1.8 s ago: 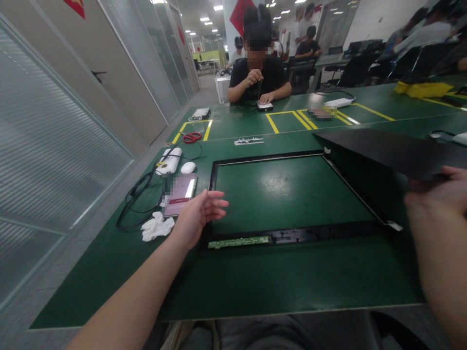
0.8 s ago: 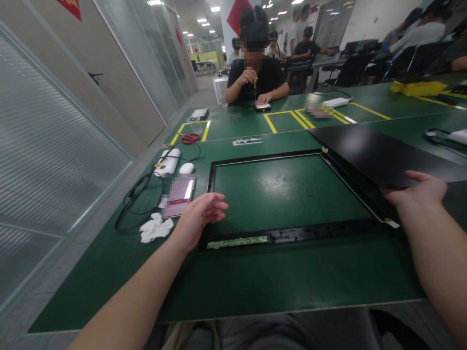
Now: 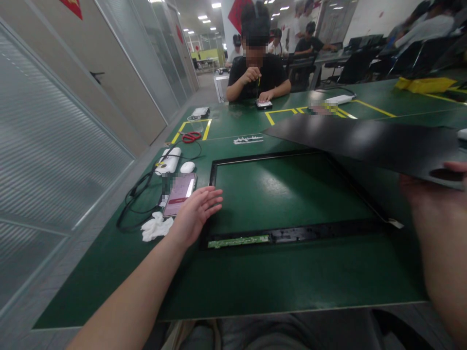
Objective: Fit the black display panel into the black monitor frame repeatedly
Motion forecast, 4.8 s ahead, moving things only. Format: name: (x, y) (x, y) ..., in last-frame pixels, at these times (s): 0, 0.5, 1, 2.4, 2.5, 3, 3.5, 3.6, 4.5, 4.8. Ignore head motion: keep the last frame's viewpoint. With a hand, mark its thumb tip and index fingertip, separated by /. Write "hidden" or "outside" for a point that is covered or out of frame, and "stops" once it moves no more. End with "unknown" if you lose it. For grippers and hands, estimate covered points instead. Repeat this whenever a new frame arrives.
black display panel: (369, 147) (309, 171) (271, 185) (274, 189) (274, 189) (275, 191) stops
left hand: (211, 192)/(214, 189) (205, 187)/(213, 180) (198, 189)/(199, 170) (212, 195)/(209, 176) (213, 195)/(209, 176) (216, 197)/(211, 179) (219, 197)/(216, 178) (219, 197)/(216, 179) (225, 201)/(217, 180) (225, 201)/(217, 181)
right hand: (444, 160)/(454, 157) (414, 159)/(394, 150) (369, 177)/(356, 164) (358, 176)/(353, 172) (357, 176)/(353, 171) (361, 175)/(355, 174) (356, 185)/(349, 177) (356, 187)/(348, 176) (360, 191)/(346, 182) (362, 191)/(347, 182)

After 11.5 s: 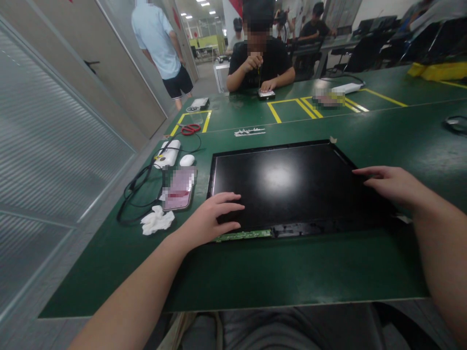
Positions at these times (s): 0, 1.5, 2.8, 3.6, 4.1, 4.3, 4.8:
left hand: (238, 224)/(245, 210) (233, 226)/(244, 217) (220, 204)/(216, 185) (208, 198)/(214, 182) (210, 192)/(208, 181) (211, 192)/(208, 182) (214, 189)/(207, 179)

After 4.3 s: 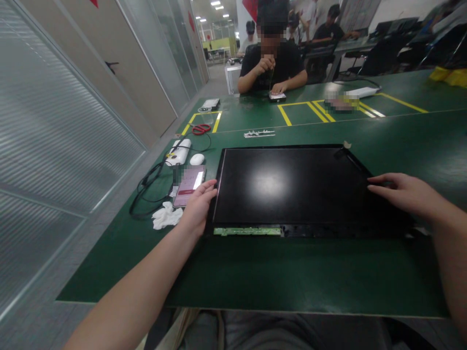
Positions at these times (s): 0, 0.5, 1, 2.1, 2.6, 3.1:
left hand: (220, 191)/(217, 181) (223, 189)/(216, 178) (223, 184)/(221, 179) (235, 197)/(230, 183) (233, 196)/(230, 181) (232, 197)/(227, 172)
right hand: (368, 187)/(368, 186) (367, 187)/(368, 186) (367, 186)/(367, 185) (368, 186)/(367, 185) (366, 185)/(368, 183) (371, 173)/(372, 177)

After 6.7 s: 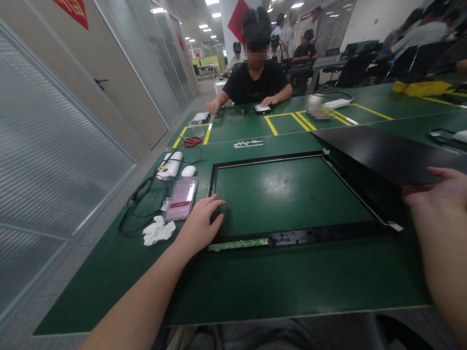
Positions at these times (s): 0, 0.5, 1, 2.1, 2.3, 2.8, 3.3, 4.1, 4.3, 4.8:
black display panel: (398, 155) (393, 155) (395, 154) (312, 178) (293, 184) (263, 185) (265, 187) (272, 191) (271, 189) (275, 190)
left hand: (221, 215)/(225, 204) (223, 217)/(226, 206) (225, 217)/(229, 208) (211, 197)/(218, 186) (207, 198)/(213, 183) (182, 190)/(188, 183) (195, 192)/(196, 181) (209, 197)/(204, 186) (208, 194)/(206, 183) (214, 196)/(213, 181)
right hand: (426, 172)/(435, 169) (411, 174)/(420, 167) (409, 177)/(420, 169) (421, 161)/(409, 148) (400, 167)/(380, 152) (382, 172)/(358, 162) unknown

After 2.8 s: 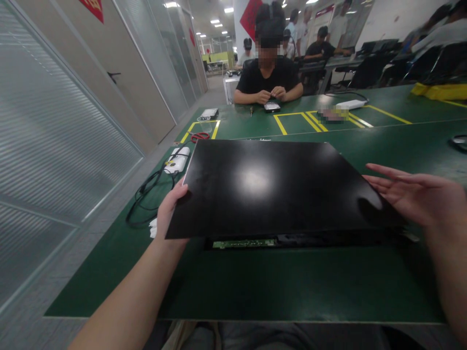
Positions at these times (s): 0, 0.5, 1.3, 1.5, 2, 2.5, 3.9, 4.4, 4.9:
black display panel: (271, 185) (274, 187) (280, 191) (279, 189) (283, 190) stops
left hand: (190, 185)/(196, 178) (203, 188)/(204, 177) (217, 194)/(212, 182) (216, 191)/(213, 179) (221, 193)/(220, 178) (220, 196)/(218, 178) (225, 198)/(223, 180) stops

